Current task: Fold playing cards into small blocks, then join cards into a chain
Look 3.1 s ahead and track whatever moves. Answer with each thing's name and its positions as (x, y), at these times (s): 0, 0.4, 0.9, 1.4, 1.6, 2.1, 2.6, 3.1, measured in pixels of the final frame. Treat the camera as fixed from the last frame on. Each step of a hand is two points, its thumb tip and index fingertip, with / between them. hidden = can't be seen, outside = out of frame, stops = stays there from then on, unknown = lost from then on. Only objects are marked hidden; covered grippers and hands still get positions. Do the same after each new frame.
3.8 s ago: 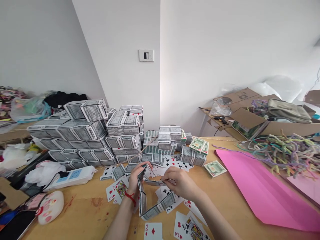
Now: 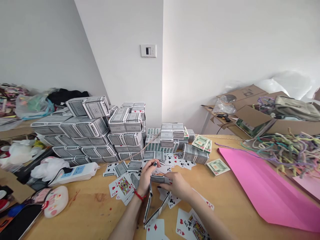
chain of folded playing cards: (155, 195) (156, 195) (157, 196) (169, 187) stops
left hand: (157, 166)/(159, 162) (157, 167)/(161, 166) (158, 168)/(162, 166) (159, 176)/(160, 170) (161, 175)/(164, 173) (160, 171)/(160, 173) stops
right hand: (161, 186)/(164, 185) (163, 185)/(165, 185) (162, 184)/(162, 185) (173, 169)/(176, 171) (173, 170)/(175, 170) (175, 167)/(176, 171) (174, 168)/(173, 171) (173, 169)/(172, 174)

